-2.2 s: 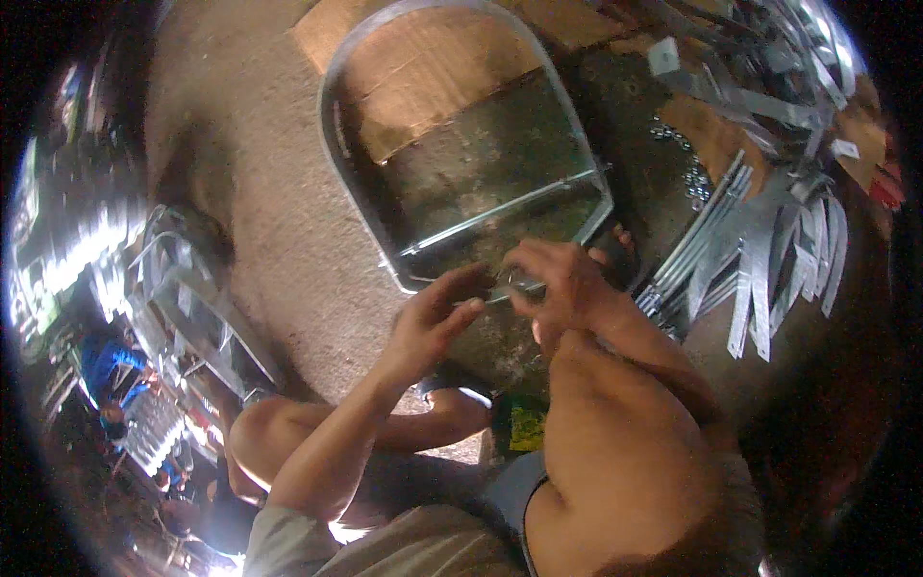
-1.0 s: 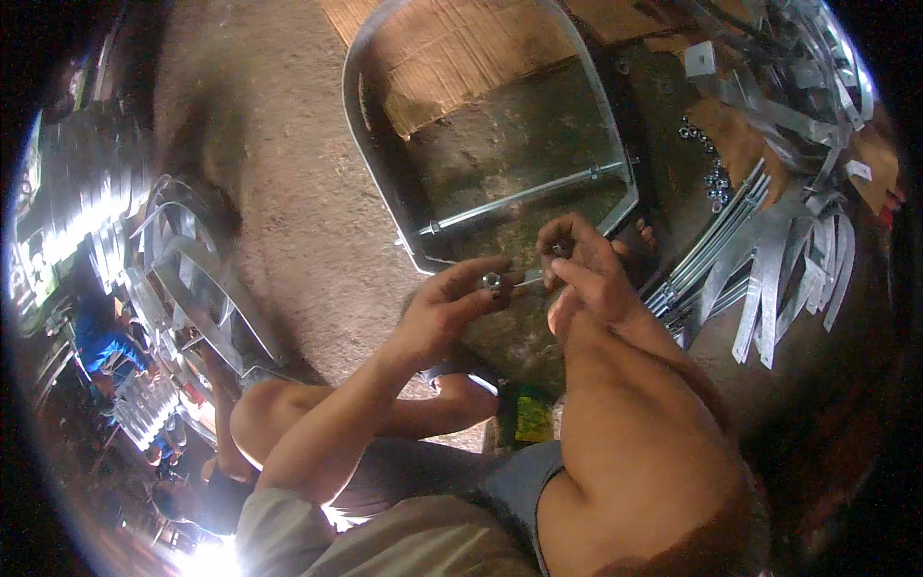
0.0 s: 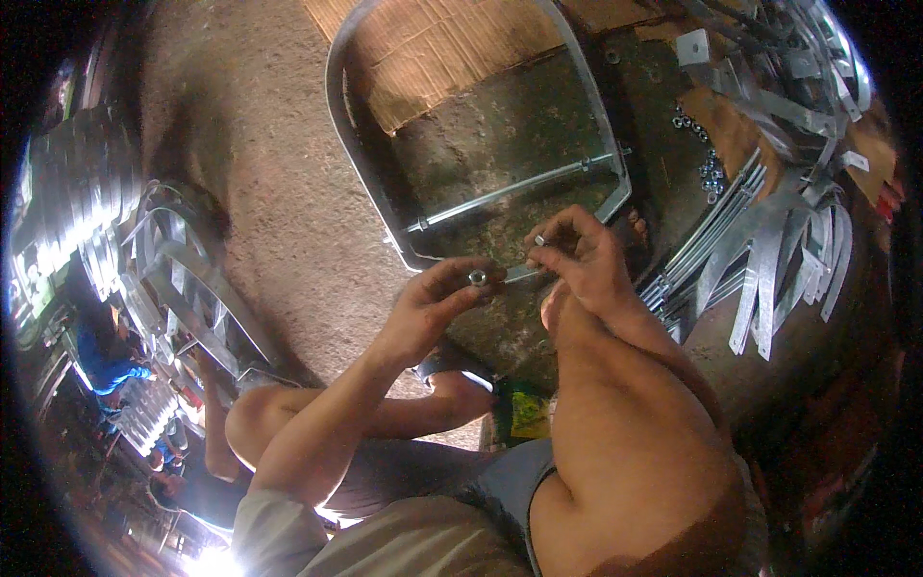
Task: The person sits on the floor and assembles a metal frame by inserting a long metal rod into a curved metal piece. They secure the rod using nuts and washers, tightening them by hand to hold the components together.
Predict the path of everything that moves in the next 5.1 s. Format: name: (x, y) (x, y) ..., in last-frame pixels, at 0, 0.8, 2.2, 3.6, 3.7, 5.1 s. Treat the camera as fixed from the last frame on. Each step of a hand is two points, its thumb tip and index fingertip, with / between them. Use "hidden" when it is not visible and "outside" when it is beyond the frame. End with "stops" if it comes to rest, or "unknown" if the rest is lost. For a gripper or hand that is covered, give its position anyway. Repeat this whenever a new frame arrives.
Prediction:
steel hex nut: (477, 277) (494, 283) (500, 291) hidden hidden hidden
steel hex nut: (539, 241) (506, 274) hidden (619, 147) stops
left hand: (477, 290)/(489, 265) (483, 284)/(497, 287) (489, 293)/(503, 298) (519, 207)/(515, 180) (531, 196)/(526, 168) (560, 180)/(548, 158)
right hand: (536, 255)/(543, 237) (508, 288)/(515, 274) (516, 299)/(504, 280) (622, 155)/(621, 139) (621, 155)/(619, 138) (622, 155)/(615, 144)

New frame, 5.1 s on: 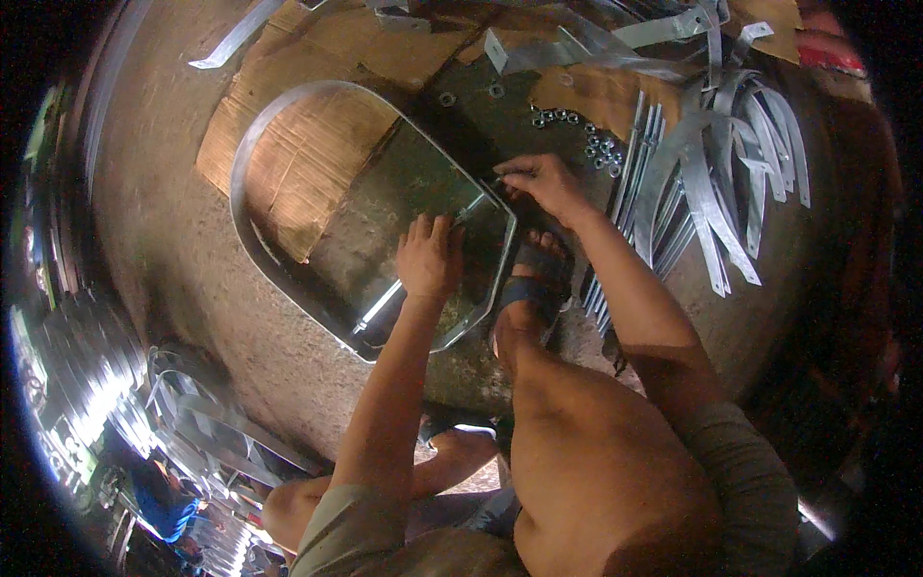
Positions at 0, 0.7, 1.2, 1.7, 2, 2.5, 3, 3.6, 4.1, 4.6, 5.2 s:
curved metal frame with cross rod: (372, 216) (373, 215) (371, 217) (372, 215) (375, 215) (388, 208) (395, 191) (378, 205) (374, 218) stops
left hand: (461, 233)/(443, 218) (460, 234)/(444, 215) (460, 230)/(448, 223) (459, 230)/(447, 221) (462, 230)/(450, 222) (474, 239)/(471, 204) (479, 231)/(473, 204) (338, 333)/(341, 330) (342, 338)/(351, 331) stops
right hand: (506, 181)/(498, 172) (502, 175)/(502, 177) (498, 174)/(504, 179) (510, 179)/(501, 171) (511, 179)/(502, 171) (522, 161)/(526, 159) (525, 160)/(525, 149) (525, 164)/(526, 151) (510, 181)/(501, 169) stops

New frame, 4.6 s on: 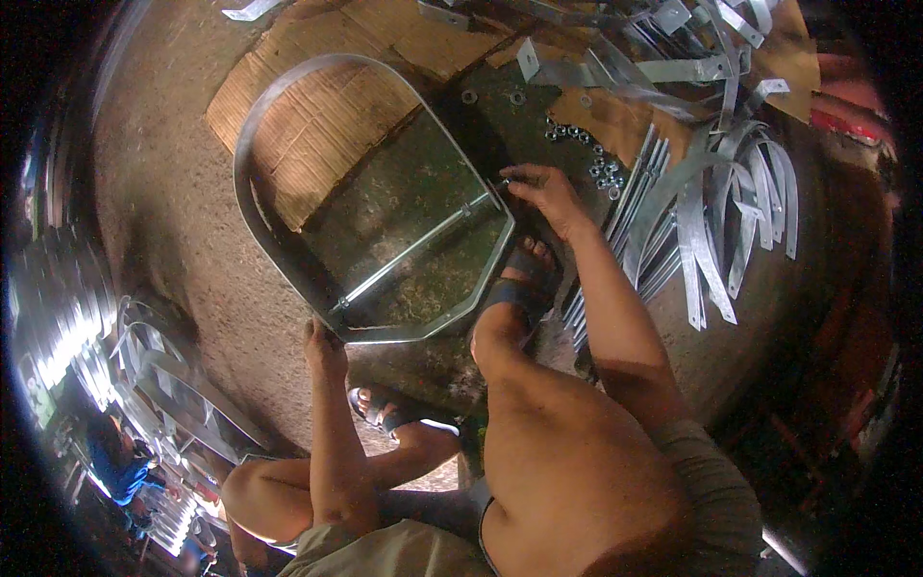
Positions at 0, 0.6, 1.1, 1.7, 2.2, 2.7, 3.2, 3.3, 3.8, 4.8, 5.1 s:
left hand: (315, 311)/(323, 316) (315, 309)/(327, 311) (314, 312)/(325, 310) (314, 311)/(326, 310) (313, 311)/(327, 311) (374, 279)/(354, 265) (412, 256)/(393, 253) stops
right hand: (510, 188)/(503, 174) (507, 186)/(503, 174) (505, 155)/(513, 185) (525, 159)/(525, 185) (528, 162)/(527, 185) (523, 159)/(523, 183) (519, 164)/(519, 181) (517, 162)/(517, 179) (518, 158)/(520, 179) (523, 161)/(522, 187) (525, 162)/(525, 184)

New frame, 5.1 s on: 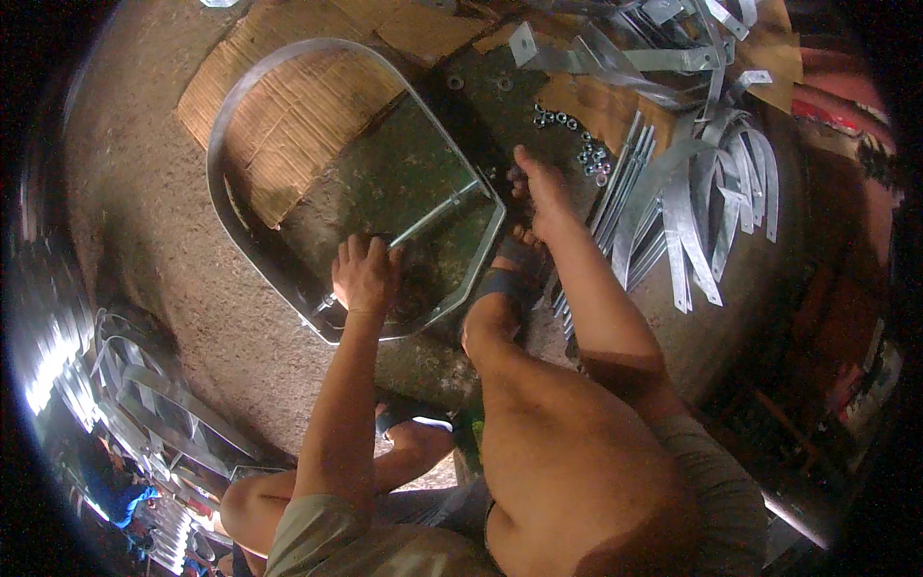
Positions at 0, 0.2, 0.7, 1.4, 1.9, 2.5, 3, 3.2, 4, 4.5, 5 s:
curved metal frame with cross rod: (355, 192) (353, 193) (350, 193) (340, 201) stops
steel hex nut: hidden hidden hidden (379, 299) (386, 296) (402, 294) (300, 332) (307, 322) stops
left hand: (396, 251)/(376, 246) (396, 251)/(375, 244) (395, 250)/(374, 243) (385, 307)/(379, 284) (384, 303)/(381, 281) (409, 301)/(387, 284) (299, 334)/(291, 329) (306, 323)/(302, 316) (300, 319)/(302, 308) (297, 323)/(299, 316) (303, 323)/(303, 319)
right hand: (510, 149)/(509, 172) (512, 146)/(507, 169) (513, 149)/(518, 162) (388, 234)/(387, 214) (382, 207)/(382, 192) (375, 214)/(379, 196) (385, 255)/(394, 226) (380, 252)/(390, 225) (381, 262)/(389, 229) stops

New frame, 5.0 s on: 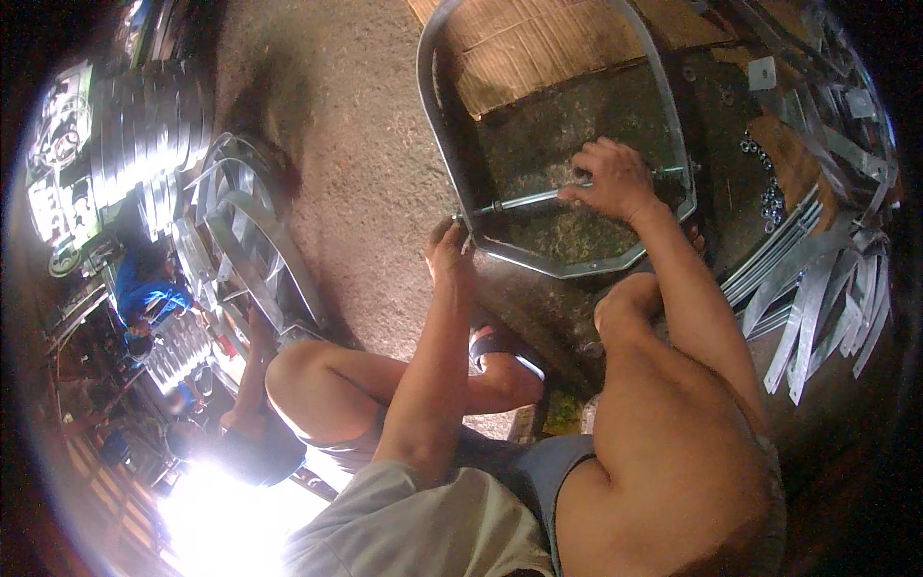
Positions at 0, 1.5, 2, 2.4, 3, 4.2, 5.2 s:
steel hex nut: (457, 218) (456, 217) (451, 221) (460, 217) (462, 219) (479, 212) (478, 214)
left hand: (451, 219)/(451, 216) (470, 231)/(456, 225) (467, 235)/(457, 226) (462, 224)/(459, 224) (460, 220)/(460, 222) (476, 217)/(473, 226) (474, 225)/(472, 229)

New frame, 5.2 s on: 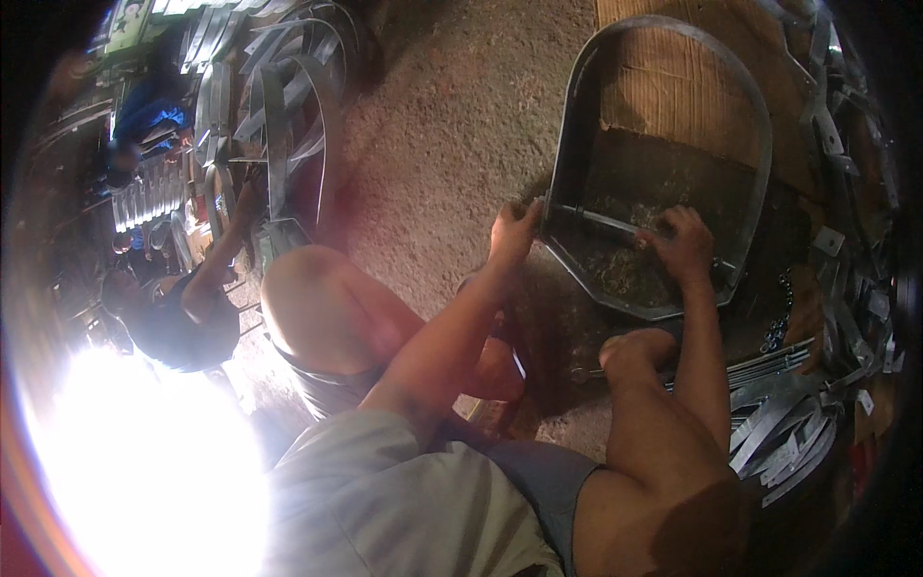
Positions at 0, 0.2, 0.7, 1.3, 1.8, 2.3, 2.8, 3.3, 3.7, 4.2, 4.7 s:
left hand: (532, 212)/(525, 214) (537, 206)/(531, 213) (542, 199)/(539, 207) (541, 208)/(534, 217) (539, 206)/(532, 212) (539, 207)/(533, 214) (536, 205)/(528, 211) (537, 206)/(526, 213) (551, 200)/(527, 207) (556, 217)/(520, 206) (559, 216)/(521, 206)
right hand: (640, 236)/(665, 220) (643, 237)/(668, 218) (642, 236)/(666, 219) (588, 219)/(602, 191) (579, 197)/(590, 176) (577, 205)/(586, 177) (570, 210)/(579, 178) (623, 203)/(647, 182) (724, 258)/(759, 269) (715, 261)/(750, 263) (714, 268)/(750, 262)

